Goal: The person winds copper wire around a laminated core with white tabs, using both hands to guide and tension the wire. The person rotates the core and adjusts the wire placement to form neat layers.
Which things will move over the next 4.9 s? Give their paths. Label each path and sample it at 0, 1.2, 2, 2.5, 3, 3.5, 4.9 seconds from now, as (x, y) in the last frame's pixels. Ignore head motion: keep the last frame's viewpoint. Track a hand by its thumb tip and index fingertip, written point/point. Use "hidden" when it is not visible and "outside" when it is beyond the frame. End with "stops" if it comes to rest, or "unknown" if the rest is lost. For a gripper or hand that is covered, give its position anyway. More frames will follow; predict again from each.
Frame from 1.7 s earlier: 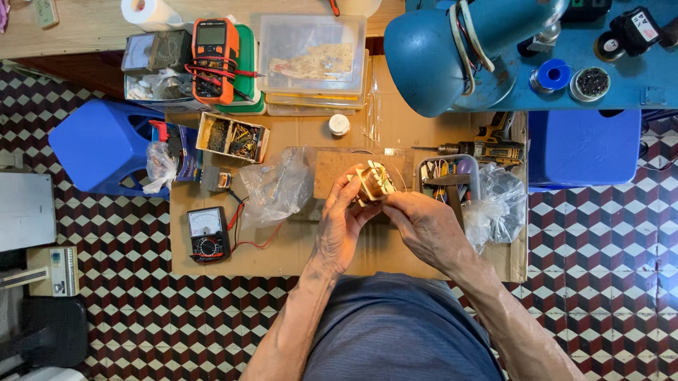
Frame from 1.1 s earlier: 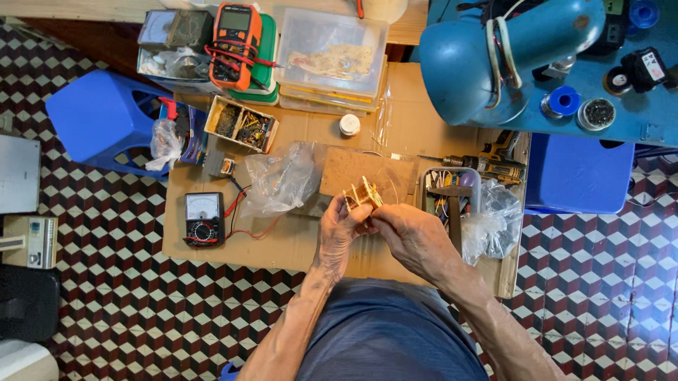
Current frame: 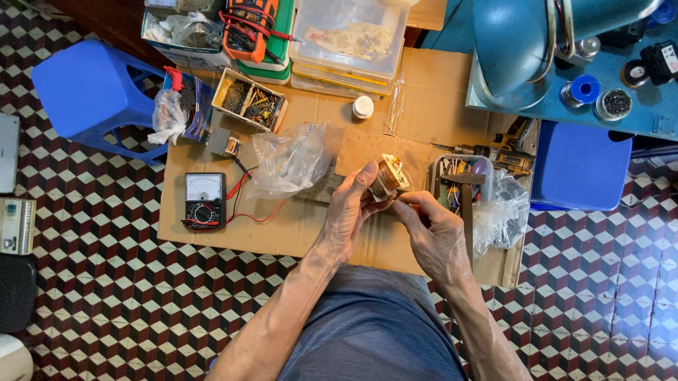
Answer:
white transformer bobbin with copper windings: (388, 177) (492, 213) (468, 254) (482, 223) (477, 221) (467, 223) (454, 205)
thin copper wire strand: (400, 199) (504, 203) (480, 232) (506, 238) (503, 262) (490, 258) (491, 230)
left hand: (367, 168)/(382, 167) (481, 204)/(489, 188) (462, 282)/(471, 228) (488, 257)/(478, 202) (480, 258)/(464, 199) (468, 252)/(455, 200) (433, 190)/(475, 201)
right hand: (398, 206)/(397, 201) (502, 208)/(495, 199) (488, 234)/(484, 230) (512, 247)/(510, 238) (510, 279)/(512, 268) (499, 273)/(498, 263) (511, 241)/(500, 237)

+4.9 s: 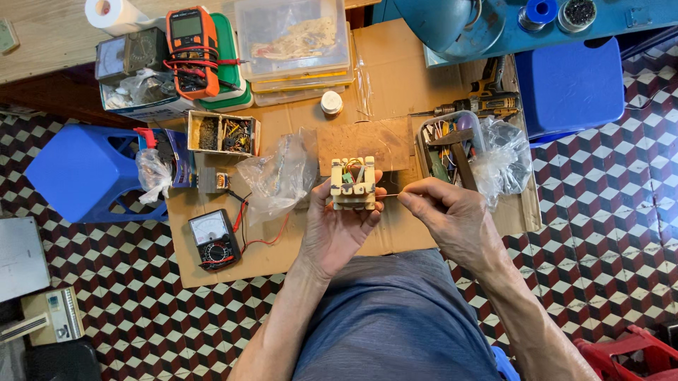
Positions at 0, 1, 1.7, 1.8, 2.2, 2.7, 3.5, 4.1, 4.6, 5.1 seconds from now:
white transformer bobbin with copper windings: (353, 183) (357, 220) (397, 220) (393, 216) (387, 196) (379, 197) (361, 200) (351, 209) (344, 225) (377, 239)
thin copper wire strand: (391, 195) (377, 189) (392, 196) (393, 194) (388, 210) (385, 221) (382, 220) (373, 222) (375, 213) (385, 215)
left hand: (326, 177)/(374, 173) (326, 202)/(370, 200) (390, 228)/(394, 199) (389, 225)/(389, 194) (387, 219)/(376, 183) (368, 214)/(365, 184) (331, 200)/(359, 192) (324, 198)/(372, 200) (313, 205)/(374, 218) (363, 250)/(380, 211)
right hand: (407, 200)/(402, 198) (384, 190)/(385, 181) (398, 202)/(398, 189) (399, 203)/(400, 191) (397, 217)/(395, 208) (392, 232)/(390, 222) (388, 228)/(388, 221) (377, 227)/(373, 223) (385, 211)/(386, 210) (388, 218)/(391, 212)

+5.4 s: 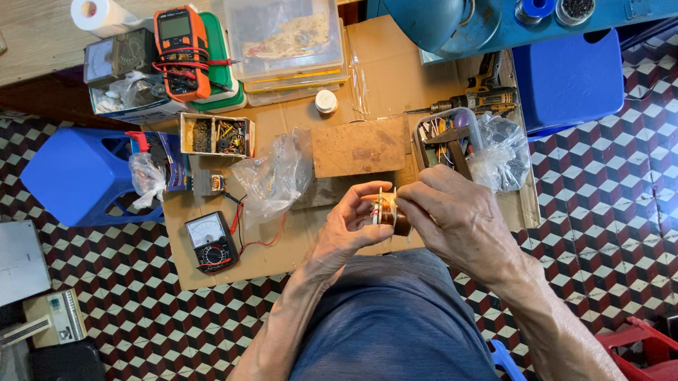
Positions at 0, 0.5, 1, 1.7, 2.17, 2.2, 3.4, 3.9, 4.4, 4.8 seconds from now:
white transformer bobbin with copper windings: (390, 211) (386, 195) (381, 188) (375, 185) (366, 185) (366, 185) (404, 215) (388, 180) (389, 166) (378, 151)
thin copper wire strand: (397, 197) (390, 214) (387, 213) (392, 205) (400, 199) (400, 198) (407, 185) (397, 187) (400, 192) (399, 177)
left hand: (389, 233)/(387, 188) (381, 213)/(375, 178) (358, 194)/(373, 173) (341, 178)/(378, 179) (337, 177)/(390, 176) (336, 177)/(389, 176) (395, 226)/(394, 184) (388, 206)/(376, 162) (381, 185)/(371, 151) (361, 162)/(355, 139)
right hand: (402, 204)/(405, 197) (397, 224)/(397, 216) (397, 228)/(395, 218) (401, 215)/(401, 207) (415, 202)/(411, 203) (416, 201)/(413, 203) (416, 187)/(417, 181) (406, 199)/(406, 189) (408, 206)/(409, 197) (412, 189)/(410, 177)

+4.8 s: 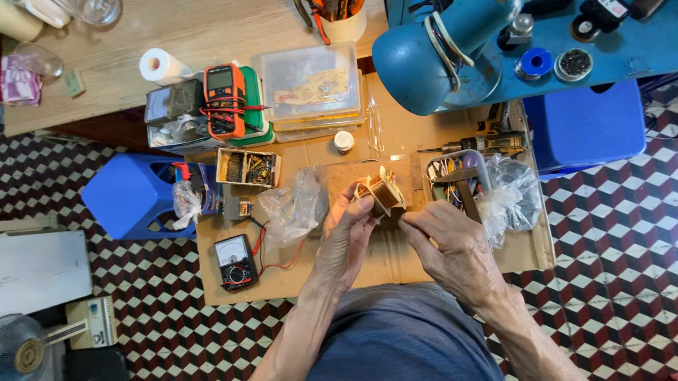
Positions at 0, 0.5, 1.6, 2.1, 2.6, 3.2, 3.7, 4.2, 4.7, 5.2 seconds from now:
white transformer bobbin with copper windings: (380, 193) (378, 183) (401, 216) (384, 194) (383, 191) (390, 206) (394, 221) (379, 193) (373, 187) (376, 187)
thin copper wire strand: (397, 218) (394, 208) (398, 189) (396, 217) (398, 220) (411, 195) (386, 188) (392, 212) (388, 218) (392, 212)
left hand: (363, 203)/(362, 179) (364, 194)/(361, 173) (395, 233)/(386, 193) (378, 210)/(365, 175) (371, 204)/(362, 174) (372, 221)/(372, 185) (390, 241)/(382, 196) (379, 214)/(360, 175) (358, 201)/(352, 176) (349, 193)/(354, 173)
right hand: (409, 230)/(407, 219) (409, 219)/(409, 212) (406, 190)/(405, 182) (408, 233)/(405, 222) (407, 233)/(406, 223) (410, 199)/(408, 197) (393, 187)/(392, 178) (408, 229)/(401, 216) (402, 234)/(397, 222) (400, 223)/(399, 215)

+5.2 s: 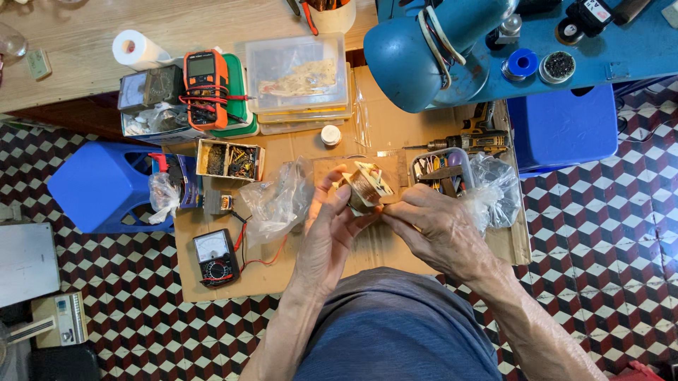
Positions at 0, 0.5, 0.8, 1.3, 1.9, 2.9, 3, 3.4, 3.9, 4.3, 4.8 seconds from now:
white transformer bobbin with copper windings: (367, 185) (362, 181) (353, 176) (354, 178) (381, 210) (371, 191) (367, 190) (365, 188) (366, 187) (371, 194) (375, 217)
thin copper wire strand: (381, 211) (383, 206) (383, 204) (384, 204) (392, 179) (382, 208) (381, 214) (382, 217) (382, 217) (385, 215) (366, 182)
left hand: (340, 191)/(344, 170) (348, 188)/(361, 177) (331, 182)/(349, 170) (333, 183)/(348, 173) (366, 216)/(367, 188) (371, 203)/(354, 172) (365, 198)/(349, 170) (359, 195)/(347, 169) (360, 196)/(347, 169) (361, 202)/(351, 172) (373, 228)/(363, 190)
right hand: (390, 221)/(389, 214) (393, 214)/(391, 203) (395, 213)/(397, 201) (398, 214)/(400, 208) (396, 180)/(392, 177) (389, 215)/(390, 209) (390, 221)/(391, 216) (391, 224)/(393, 219) (390, 227)/(391, 221) (395, 215)/(400, 220) (371, 173)/(368, 166)

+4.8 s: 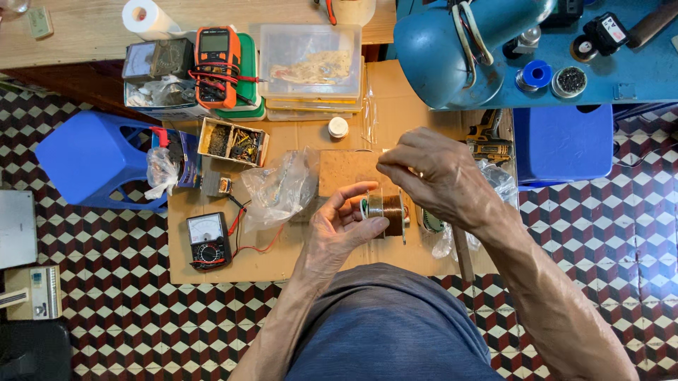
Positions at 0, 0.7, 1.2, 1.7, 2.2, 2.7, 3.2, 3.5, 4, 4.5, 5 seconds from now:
white transformer bobbin with copper windings: (385, 215) (370, 185) (378, 189) (391, 219) (382, 212) (373, 189) (376, 185) (385, 197) (383, 205) (371, 188) (375, 202)
thin copper wire strand: (380, 179) (384, 220) (387, 222) (377, 179) (382, 185) (385, 209) (388, 224) (405, 213) (387, 186) (389, 225) (400, 210)
left hand: (383, 225)/(374, 186) (362, 189)/(352, 164) (367, 194)/(358, 168) (381, 233)/(376, 193) (383, 229)/(369, 185) (375, 202)/(360, 167) (370, 193)/(359, 162) (373, 205)/(367, 172) (381, 215)/(370, 181) (366, 196)/(354, 166) (358, 202)/(362, 179)
right hand: (387, 170)/(384, 163) (393, 237)/(393, 228) (395, 235)/(395, 228) (388, 173)/(383, 173) (392, 188)/(390, 178) (399, 225)/(397, 217) (398, 241)/(397, 232) (396, 223)/(394, 222) (394, 191)/(394, 183) (396, 247)/(397, 240) (398, 214)/(403, 219)

